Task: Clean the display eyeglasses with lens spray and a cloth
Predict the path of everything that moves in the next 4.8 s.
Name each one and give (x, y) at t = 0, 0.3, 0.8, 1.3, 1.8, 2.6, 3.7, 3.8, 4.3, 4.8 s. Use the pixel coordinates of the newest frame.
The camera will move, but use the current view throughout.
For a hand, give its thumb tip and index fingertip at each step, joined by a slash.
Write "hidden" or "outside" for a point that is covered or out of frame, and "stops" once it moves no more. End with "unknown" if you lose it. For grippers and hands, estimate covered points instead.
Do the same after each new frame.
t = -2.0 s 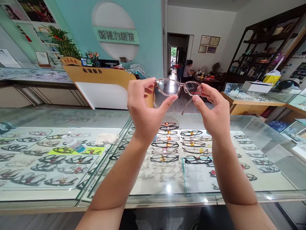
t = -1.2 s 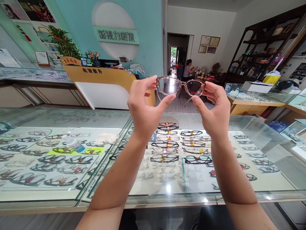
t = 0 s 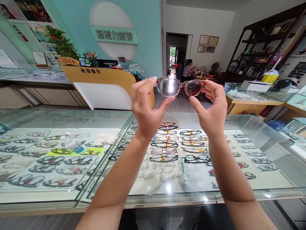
translucent pink eyeglasses: (182, 87) (177, 85) (172, 86) (176, 88) (174, 87) (172, 87) (177, 90) stops
left hand: (174, 100)/(155, 80) (172, 96)/(154, 78) (169, 95)/(147, 78) (172, 98)/(150, 80) (170, 96)/(146, 78) (170, 97)/(147, 80) (172, 100)/(144, 81) (172, 99)/(145, 80) (175, 100)/(150, 78) (173, 102)/(154, 79)
right hand: (192, 99)/(202, 80) (193, 98)/(202, 78) (186, 101)/(195, 80) (183, 102)/(195, 81) (184, 101)/(196, 82) (185, 102)/(195, 83) (203, 91)/(195, 85) stops

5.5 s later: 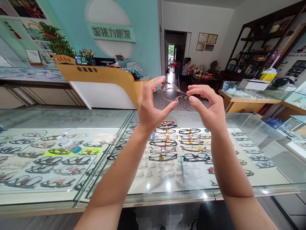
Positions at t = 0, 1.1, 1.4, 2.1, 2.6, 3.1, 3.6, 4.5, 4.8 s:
translucent pink eyeglasses: (182, 96) (185, 97) (189, 102) (190, 119) (191, 121) (190, 125) stops
black eyeglasses with yellow tag: (163, 157) (163, 157) (163, 157) (163, 157) (163, 157) (163, 157) (163, 157) (168, 150) (174, 126)
left hand: (181, 106)/(163, 81) (181, 101)/(171, 96) (194, 111)/(194, 113) (189, 122)/(186, 123) (190, 122)/(188, 121) (190, 127)/(188, 125) (185, 128)/(181, 127) (174, 155)/(168, 154) (176, 128)/(170, 129)
right hand: (190, 98)/(187, 94) (188, 100)/(187, 103) (196, 109)/(192, 109) (218, 113)/(224, 123) (214, 116)/(219, 123) (210, 114)/(217, 123) (210, 116)/(216, 122) stops

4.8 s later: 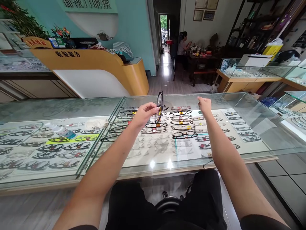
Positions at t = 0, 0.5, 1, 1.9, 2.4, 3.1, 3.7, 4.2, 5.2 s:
black eyeglasses with yellow tag: (159, 108) (162, 111) (164, 113) (162, 112) (163, 112) (165, 113) (149, 106) (164, 111) (173, 108)
left hand: (160, 109)/(156, 111) (161, 112)/(159, 113) (163, 114)/(162, 115) (162, 113)/(160, 115) (161, 114)/(159, 115) (163, 116)/(162, 116) (151, 106)/(149, 108) (165, 118)/(162, 118) (64, 125)/(27, 131)
right hand: (196, 97)/(204, 104) (169, 118)/(176, 115) (164, 117)/(173, 116) (164, 120)/(169, 117) (184, 103)/(185, 105) (171, 117)/(165, 110) (171, 115)/(173, 113) (162, 124)/(162, 118) (169, 116)/(172, 115)

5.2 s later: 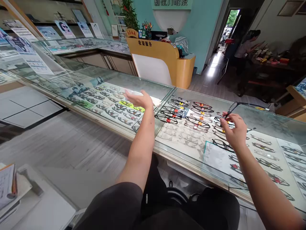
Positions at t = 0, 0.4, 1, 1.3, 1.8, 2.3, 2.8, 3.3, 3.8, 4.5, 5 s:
black eyeglasses with yellow tag: (229, 114) (229, 115) (218, 117) (216, 117) (215, 118) (222, 114) (228, 114) (215, 121) (211, 122) (222, 119) (232, 119)
lens spray bottle: (135, 96) (137, 94) (196, 110) (201, 113) (201, 116) (202, 120) (199, 114) (198, 112) (200, 112) (205, 120) (177, 93)
left hand: (141, 94)/(125, 91) (148, 85)/(147, 85) (192, 93)/(193, 115) (204, 103)/(198, 119) (207, 107)/(199, 122) (211, 118)/(198, 127) (206, 110)/(198, 119) (211, 122)/(201, 110) (211, 123)/(201, 110) (213, 126)/(208, 118) (181, 92)/(177, 91)
right hand: (221, 120)/(223, 120) (223, 119)/(222, 115) (215, 121)/(209, 120) (214, 123)/(206, 119) (215, 123)/(205, 120) (222, 119)/(213, 116) (228, 118)/(219, 116) (219, 126)/(208, 125) (215, 127)/(204, 126) (225, 121)/(215, 119) (236, 120)/(224, 119)

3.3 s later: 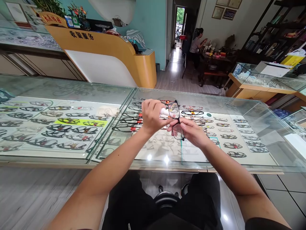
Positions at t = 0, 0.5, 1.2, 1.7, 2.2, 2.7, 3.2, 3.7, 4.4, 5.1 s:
black eyeglasses with yellow tag: (176, 119) (174, 122) (183, 115) (191, 113) (184, 117) (183, 119) (182, 120) (183, 120) (187, 113) (180, 119)
lens spray bottle: (161, 112) (161, 113) (170, 120) (130, 97) (68, 109) (65, 118) stops
beige cleaning cloth: (108, 111) (108, 111) (108, 111) (108, 111) (108, 111) (108, 111) (108, 111) (105, 108) (164, 111) (171, 119)
left hand: (176, 120)/(164, 110) (175, 122)/(165, 110) (180, 123)/(174, 116) (136, 94)/(130, 93) (80, 110)/(76, 111) (78, 116)/(66, 115) (103, 118)/(98, 115) (98, 104)/(96, 103) (164, 102)/(160, 100) (174, 105)/(171, 107)
right hand: (181, 124)/(172, 126) (178, 126)/(169, 128) (186, 117)/(178, 117) (195, 114)/(185, 115) (187, 122)/(179, 122) (185, 124)/(176, 123) (184, 125)/(175, 124) (184, 124)/(175, 125) (189, 117)/(179, 117) (181, 120)/(174, 125)

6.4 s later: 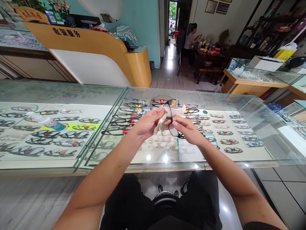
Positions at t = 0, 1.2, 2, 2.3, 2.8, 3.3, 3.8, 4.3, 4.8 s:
black eyeglasses with yellow tag: (171, 119) (169, 119) (172, 118) (171, 118) (170, 117) (160, 115) (163, 116) (162, 119) (162, 119)
beige cleaning cloth: (168, 117) (163, 119) (166, 117) (168, 117) (169, 113) (162, 109) (162, 112) stops
left hand: (168, 110)/(170, 115) (167, 111)/(165, 107) (171, 115)/(166, 117) (170, 115)/(167, 120) (170, 114)/(168, 112) (161, 110)/(156, 102) (157, 101)/(160, 107) (157, 102)/(159, 110) (161, 104)/(161, 109)
right hand: (172, 123)/(166, 127) (170, 123)/(164, 128) (171, 123)/(166, 128) (172, 123)/(167, 128) (171, 118)/(165, 125) (160, 117)/(156, 125) (161, 120)/(160, 126) (161, 120)/(159, 127) (159, 119)/(156, 126)

